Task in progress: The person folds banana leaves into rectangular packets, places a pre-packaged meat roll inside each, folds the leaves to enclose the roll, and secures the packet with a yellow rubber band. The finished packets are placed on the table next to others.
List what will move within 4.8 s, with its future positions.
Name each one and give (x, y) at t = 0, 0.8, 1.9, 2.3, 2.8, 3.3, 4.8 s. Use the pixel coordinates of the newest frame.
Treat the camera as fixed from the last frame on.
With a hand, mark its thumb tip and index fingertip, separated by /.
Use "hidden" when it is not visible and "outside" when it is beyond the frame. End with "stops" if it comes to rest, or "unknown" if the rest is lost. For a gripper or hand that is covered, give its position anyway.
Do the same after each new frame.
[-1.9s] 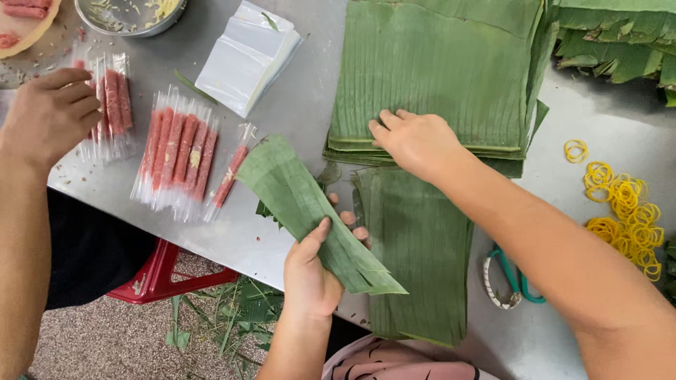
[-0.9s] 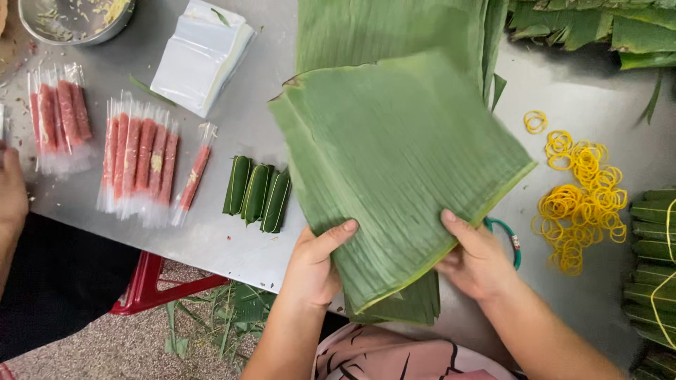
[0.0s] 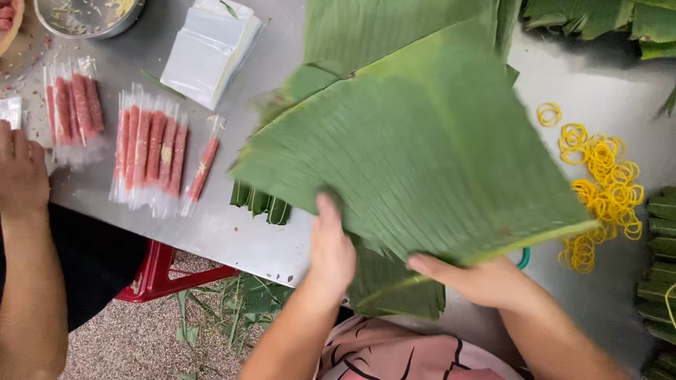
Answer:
bunch of banana leaf strips: (306, 90) (384, 205) (390, 192) (390, 192) (390, 192) (390, 192) (401, 228)
banana leaf wrapper: (417, 153) hidden (341, 234) (392, 288) (385, 200) (396, 211) (391, 209)
left hand: (331, 197)/(350, 177) (359, 200)/(342, 178) (297, 277)/(302, 245) (379, 269)/(396, 264) (333, 218)/(324, 196) (247, 187)/(231, 171) (386, 224)/(381, 206)
right hand: (425, 270)/(423, 251) outside/(643, 207) (332, 272)/(316, 246) (394, 313)/(388, 262) (415, 237)/(406, 214) (385, 256)/(378, 220) (401, 224)/(400, 203)

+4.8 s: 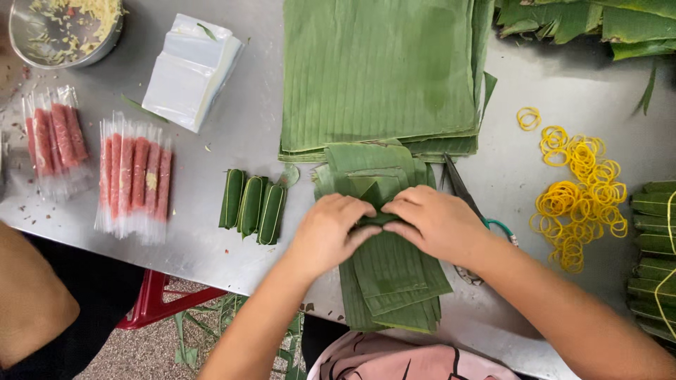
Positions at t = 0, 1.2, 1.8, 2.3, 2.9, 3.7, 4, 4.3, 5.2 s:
bunch of banana leaf strips: (386, 237) (375, 210) (383, 235) (373, 206) stops
banana leaf wrapper: (378, 214) (381, 237) (381, 217) (371, 174) (371, 177) (402, 251) (398, 266) (416, 279) (432, 272)
left hand: (373, 230)/(367, 212) (378, 252)/(371, 233) (374, 228)/(371, 207) (369, 192)/(365, 168) (379, 190)/(367, 158) (396, 305)/(387, 201) (402, 290)/(400, 221) (385, 284)/(422, 243) (424, 311)/(423, 229)
right hand: (389, 229)/(387, 208) (394, 258)/(387, 230) (389, 229)/(384, 202) (389, 194)/(379, 163) (397, 187)/(393, 142) (413, 295)/(405, 223) (399, 307)/(387, 255) (400, 290)/(393, 272) (435, 235)/(426, 232)

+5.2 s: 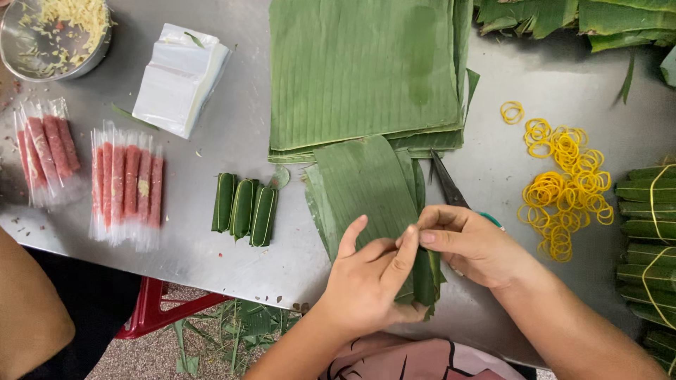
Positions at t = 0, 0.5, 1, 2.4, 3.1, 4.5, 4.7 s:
banana leaf wrapper: (425, 269) (418, 261) (405, 258) (372, 237) (380, 228) (218, 202) (220, 209)
yellow rubber band: (511, 112) (514, 110) hidden (365, 245) (366, 232) hidden (220, 209)
banana leaf wrapper with a dark patch: (364, 69) (364, 69) (364, 69) (364, 69) (364, 69) (470, 37) (371, 138)
left hand: (419, 308)/(414, 226) (428, 306)/(396, 221) (411, 306)/(383, 216) (336, 238)/(361, 197) (401, 274)/(358, 195) (266, 207)/(227, 178) (307, 189)/(320, 160)
right hand: (427, 233)/(418, 231) (507, 114)/(517, 111) (533, 175)/(544, 175) (398, 292)/(400, 280) (404, 259)/(384, 226) (588, 50)/(549, 25) (442, 211)/(417, 201)

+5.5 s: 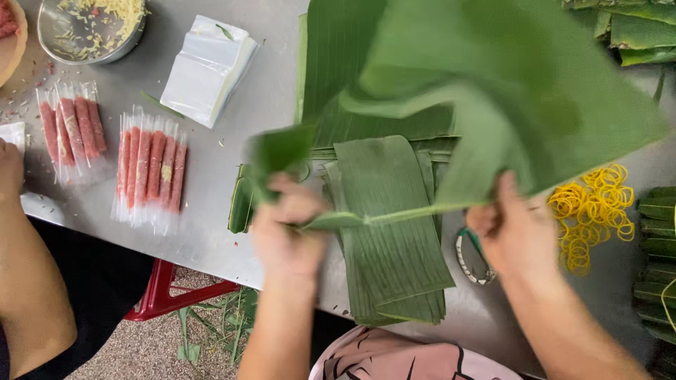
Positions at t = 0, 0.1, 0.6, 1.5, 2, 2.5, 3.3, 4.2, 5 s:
banana leaf wrapper with a dark patch: (507, 95) (570, 90) (395, 157) (396, 145) (509, 130) (448, 189) outside outside (390, 283)
long banana leaf strips: (283, 158) (232, 201) (303, 180) (261, 201) (198, 280) (351, 227) (371, 202) (372, 193) (372, 193)
left hand: (265, 186)/(271, 180) (229, 166)/(235, 160) (356, 190)/(341, 162) (279, 194)/(285, 173) (156, 290)/(162, 277) (323, 228)/(334, 205) (237, 104)/(233, 91) (190, 296)/(179, 258) (383, 263)/(396, 252)
right hand: (509, 179)/(497, 204) (542, 170)/(522, 185) (441, 221)/(428, 217) (474, 213)/(465, 210) (537, 197)/(518, 182) (441, 246)/(444, 225) (568, 218)/(555, 256) (366, 302)/(336, 301) (427, 235)/(427, 223)

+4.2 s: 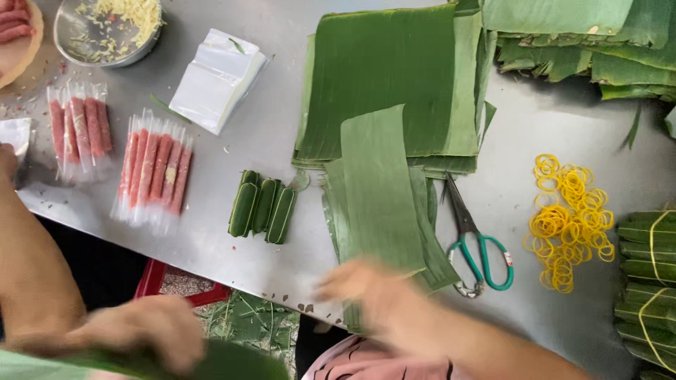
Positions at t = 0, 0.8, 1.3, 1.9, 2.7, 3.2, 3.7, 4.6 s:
banana leaf wrapper with a dark patch: (158, 364) (388, 283) (135, 277) (350, 315) (388, 217) (388, 218) (388, 218) (385, 199)
plastic-wrapped meat roll: hidden (182, 184) (182, 184) (182, 184) (188, 171) (368, 227) (384, 232) hidden
left hand: (198, 285)/(189, 250) (380, 264)/(393, 255) (104, 271)/(117, 245) (349, 324)/(346, 310) (184, 168)/(171, 164) (342, 225)/(356, 222) (371, 249)/(365, 240) (380, 225)/(376, 209)
right hand: (364, 296)/(336, 297) (422, 239)/(422, 229) (588, 164)/(578, 165) (347, 298)/(368, 286) (393, 265)/(372, 242) (409, 236)/(404, 242) (404, 246)/(411, 238) (401, 225)/(392, 206)

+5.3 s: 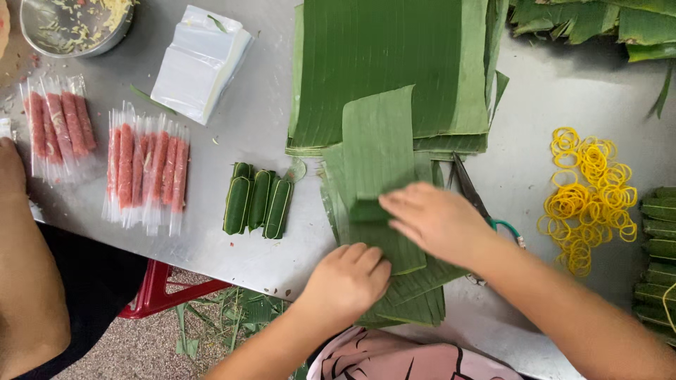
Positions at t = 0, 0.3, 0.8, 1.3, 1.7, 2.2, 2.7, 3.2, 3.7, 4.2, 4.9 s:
banana leaf wrapper with a dark patch: (375, 211) (383, 235) (383, 223) (379, 196) (379, 183) (372, 201) (366, 184) (373, 237) (402, 268) (410, 310) (415, 283)
long banana leaf strips: (380, 169) (381, 169) (383, 171) (377, 150) (382, 136) (369, 165) hidden hidden hidden hidden hidden
left hand: (382, 285)/(382, 271) (383, 244)/(377, 231) (379, 238)/(370, 221) (376, 207)/(370, 192) (369, 199)/(369, 177) (365, 217)/(362, 192) (369, 201)/(353, 166) (384, 244)/(372, 200) (400, 333)/(389, 213) (404, 325)/(419, 245) (416, 319)/(411, 242)
right hand: (394, 224)/(383, 198) (398, 253)/(391, 227) (397, 238)/(395, 215) (392, 211)/(388, 185) (391, 199)/(389, 174) (385, 214)/(380, 182) (384, 199)/(380, 163) (398, 280)/(386, 233) (423, 308)/(407, 243) (410, 343)/(401, 292) (431, 313)/(427, 274)

